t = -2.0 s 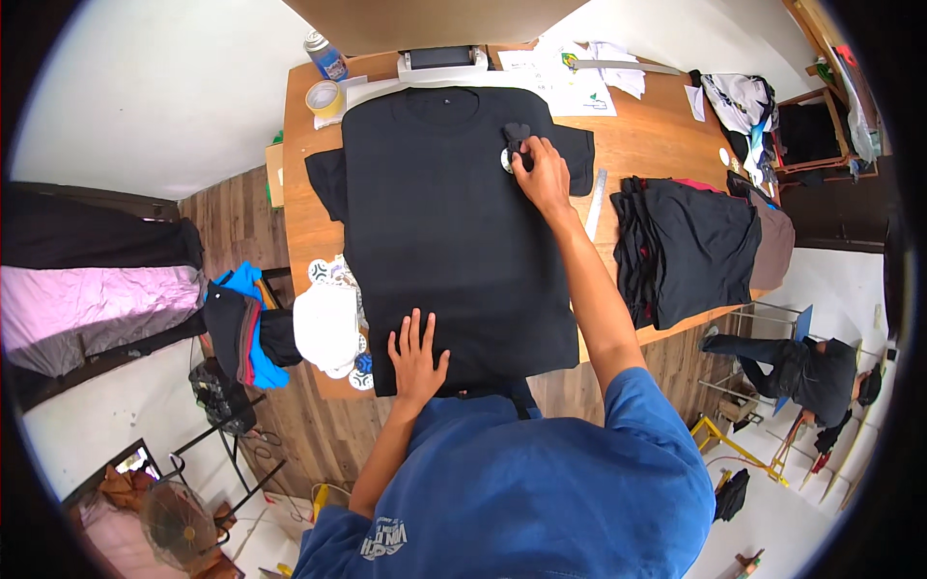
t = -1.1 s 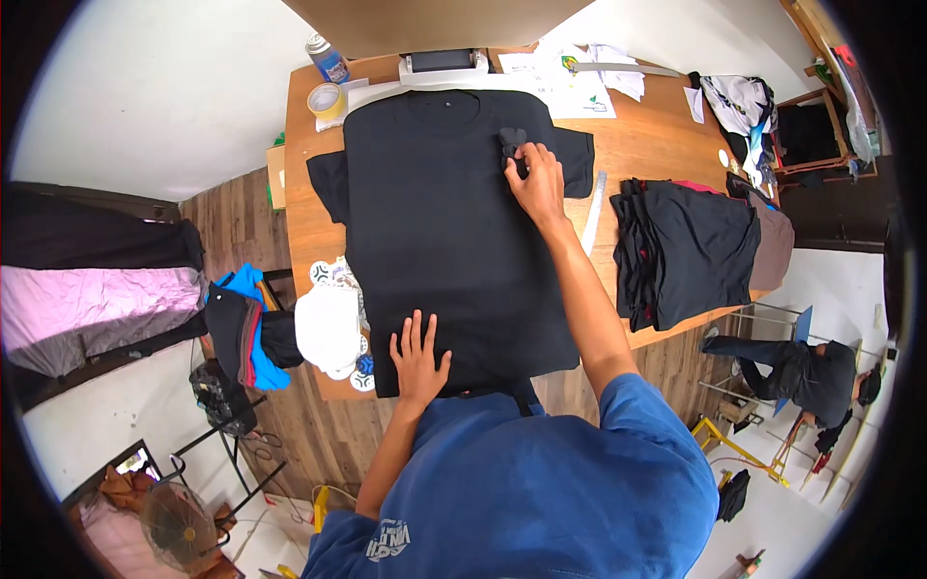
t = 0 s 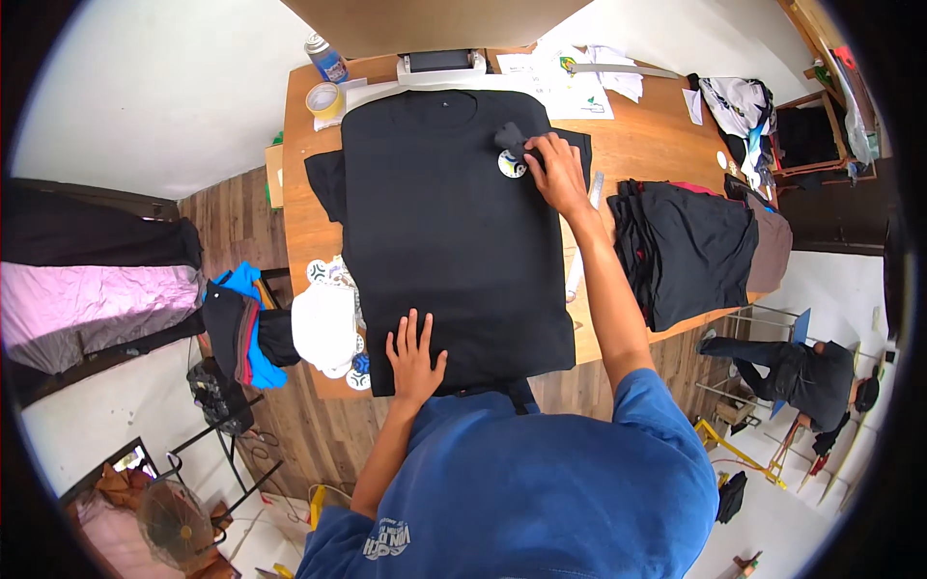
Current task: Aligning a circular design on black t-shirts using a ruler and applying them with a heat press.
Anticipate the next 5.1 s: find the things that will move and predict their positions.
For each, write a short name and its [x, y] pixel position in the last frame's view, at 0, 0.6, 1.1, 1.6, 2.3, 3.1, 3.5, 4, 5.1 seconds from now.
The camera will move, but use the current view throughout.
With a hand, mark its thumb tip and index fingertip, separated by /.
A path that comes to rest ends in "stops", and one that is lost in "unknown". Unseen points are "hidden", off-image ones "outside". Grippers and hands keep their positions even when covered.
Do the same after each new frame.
small dark grey rolled cloth: [514, 142] [500, 161] [501, 169] [499, 159] [501, 146] [514, 147] [505, 148] [523, 144] [501, 143]
right hand: [529, 155]/[531, 145] [517, 164]/[513, 157] [517, 171]/[514, 165] [516, 163]/[511, 156] [517, 153]/[512, 144] [504, 160]/[514, 153] [497, 159]/[507, 153] [515, 154]/[525, 150] [513, 155]/[516, 148]

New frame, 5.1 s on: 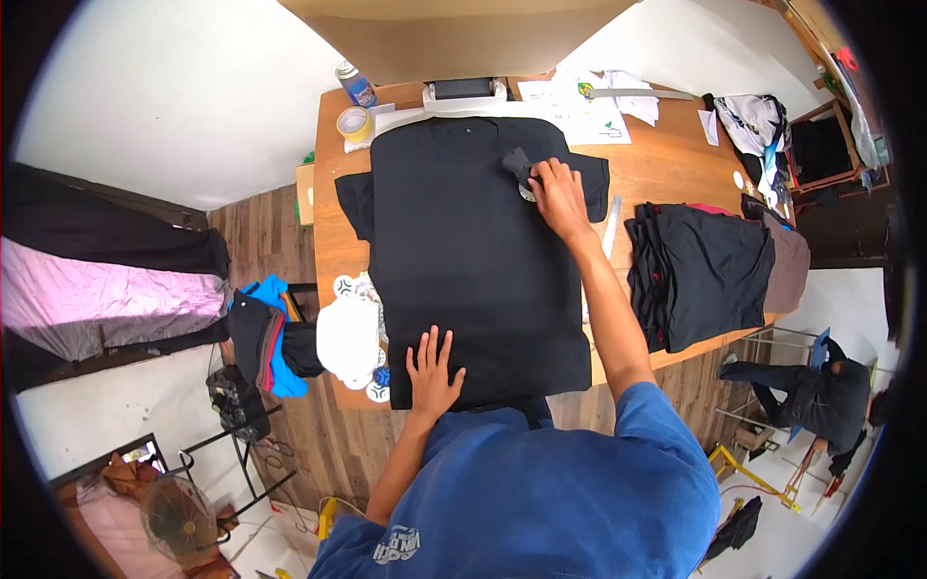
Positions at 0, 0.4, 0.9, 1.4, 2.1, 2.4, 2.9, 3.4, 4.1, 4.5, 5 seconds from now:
black t-shirt with round white logo: [477, 262] [477, 262] [477, 262] [477, 262] [480, 271] [483, 276] [480, 250] [467, 208] stops
small dark grey rolled cloth: [520, 168] [516, 185] [633, 261] [619, 308] stops
right hand: [531, 180]/[534, 173] [531, 190]/[529, 181] [632, 270]/[639, 267] [586, 345]/[598, 332] [605, 363]/[611, 363] [635, 353]/[643, 350] [684, 279]/[690, 257] [621, 142]/[611, 143] [543, 155]/[537, 146] [551, 136]/[555, 118] [564, 166]/[575, 169]

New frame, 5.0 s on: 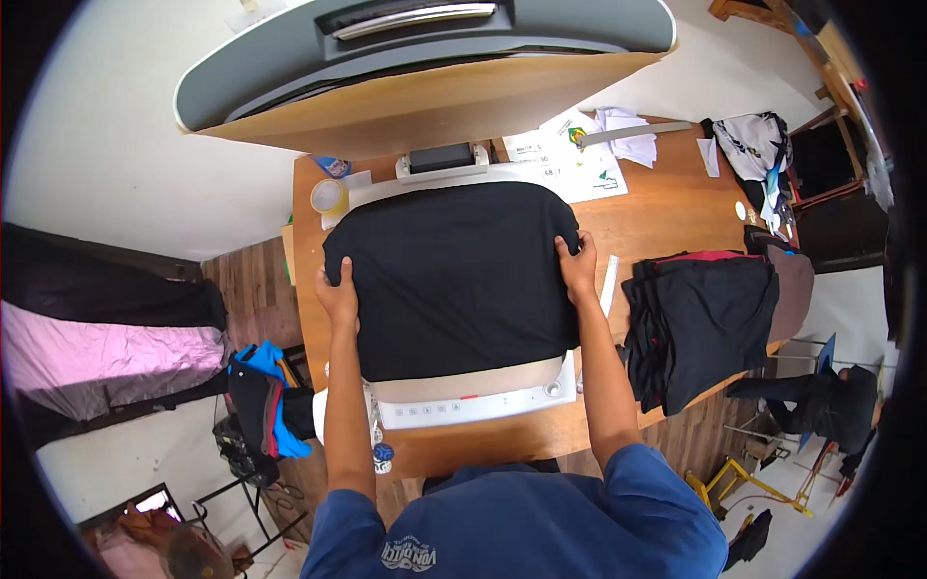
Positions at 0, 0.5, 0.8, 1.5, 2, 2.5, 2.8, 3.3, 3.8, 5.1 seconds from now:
black t-shirt with round white logo: [458, 281] [456, 273] [519, 294] [707, 324] [704, 312] stops
left hand: [343, 255]/[337, 259] [329, 253]/[307, 228] [347, 312]/[347, 274] [690, 333]/[691, 304] [687, 367]/[689, 340] [634, 436]/[632, 415] [561, 482]/[555, 469] [456, 519]/[450, 509] [387, 503]/[382, 492] [246, 425]/[249, 424]
right hand: [556, 233]/[567, 231] [573, 227]/[573, 221] [665, 287]/[661, 274] [772, 292]/[779, 281] [739, 326]/[742, 314] [676, 347]/[673, 340] [632, 387]/[630, 381] [517, 458]/[515, 422] [510, 455]/[527, 418] [388, 506]/[401, 512]

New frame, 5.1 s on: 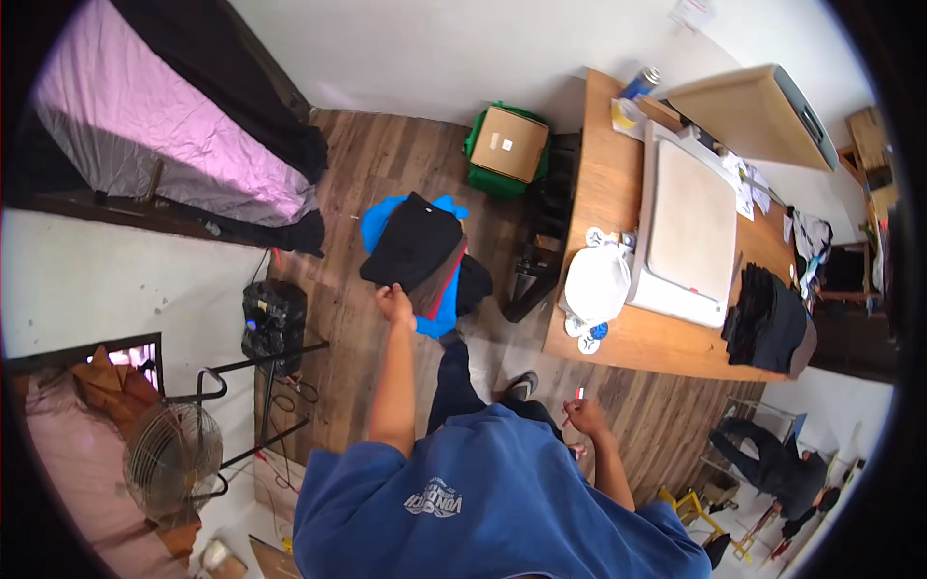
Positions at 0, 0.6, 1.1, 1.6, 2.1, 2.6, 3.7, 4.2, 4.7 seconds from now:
plain black t-shirt: [411, 243] [601, 361] [706, 428] [713, 409] [721, 403] [734, 418] [753, 462] stops
left hand: [389, 276]/[385, 278] [582, 372]/[574, 364] [692, 468]/[698, 466] [703, 412]/[710, 389] [723, 390]/[728, 376] [711, 423]/[716, 415] [760, 465]/[770, 451] [765, 462]/[763, 458] [780, 463]/[773, 453]
right hand: [561, 398]/[562, 410] [612, 425]/[606, 429] [715, 427]/[701, 408] [733, 400]/[717, 388] [726, 423]/[737, 402] [732, 441]/[741, 437] [785, 462]/[792, 467] [797, 470]/[794, 469] [804, 483]/[800, 473]

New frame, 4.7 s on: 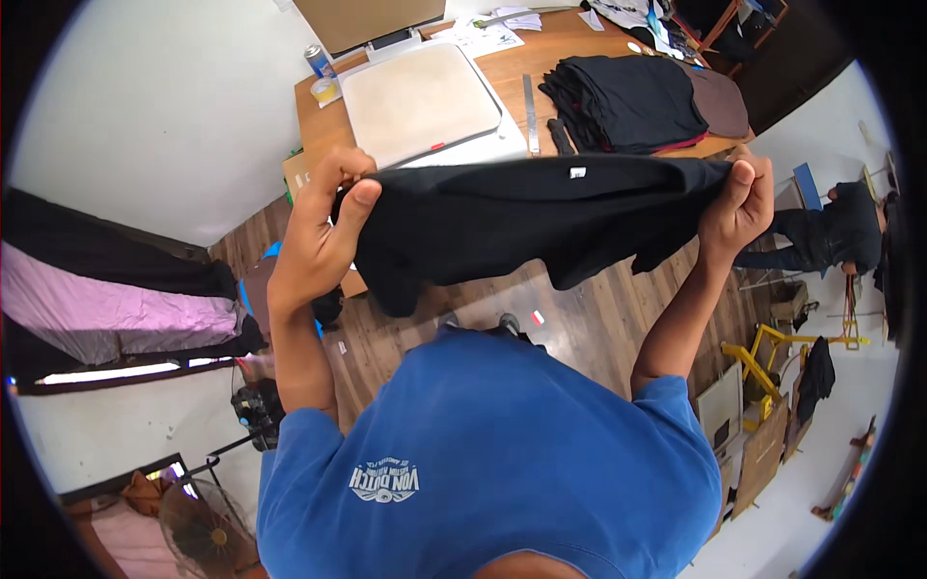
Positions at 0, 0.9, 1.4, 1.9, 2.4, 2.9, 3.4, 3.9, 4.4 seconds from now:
plain black t-shirt: [529, 220] [548, 145] [662, 103] [701, 119] [694, 88] [652, 76] [534, 124] [491, 135] [489, 222]
left hand: [375, 180]/[363, 185] outside outside outside unknown
right hand: [742, 165]/[725, 165] [834, 79]/[832, 70] [845, 84]/[844, 96] [835, 79]/[835, 97] unknown

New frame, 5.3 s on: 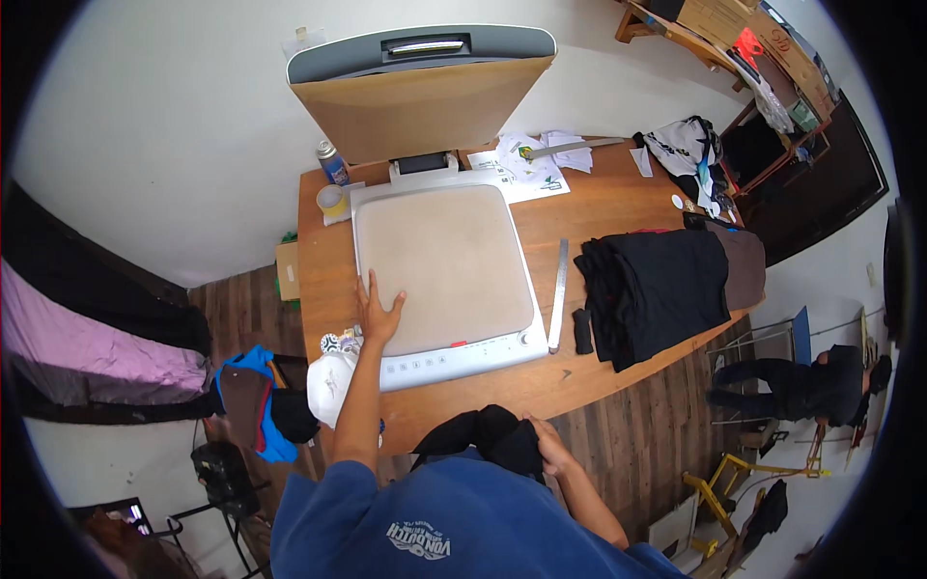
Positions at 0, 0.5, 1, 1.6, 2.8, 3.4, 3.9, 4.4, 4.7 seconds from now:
plain black t-shirt: [485, 439] [495, 444] [540, 419] [592, 430] [638, 476] [641, 481] [652, 470] [650, 470] [651, 490]
left hand: [398, 290]/[364, 263] [408, 296]/[374, 265] [527, 394]/[521, 378] [471, 412]/[461, 405] [461, 505]/[453, 511] [474, 538]/[442, 526] [462, 503]/[477, 491] [469, 483]/[479, 484] [501, 545]/[480, 541]
right hand: [523, 407]/[514, 420] [537, 406]/[525, 419] [608, 368]/[574, 373] [706, 354]/[704, 369] [732, 394]/[743, 391] [730, 411]/[741, 401] [749, 429]/[760, 419] [745, 430]/[756, 421] [741, 428]/[750, 418]

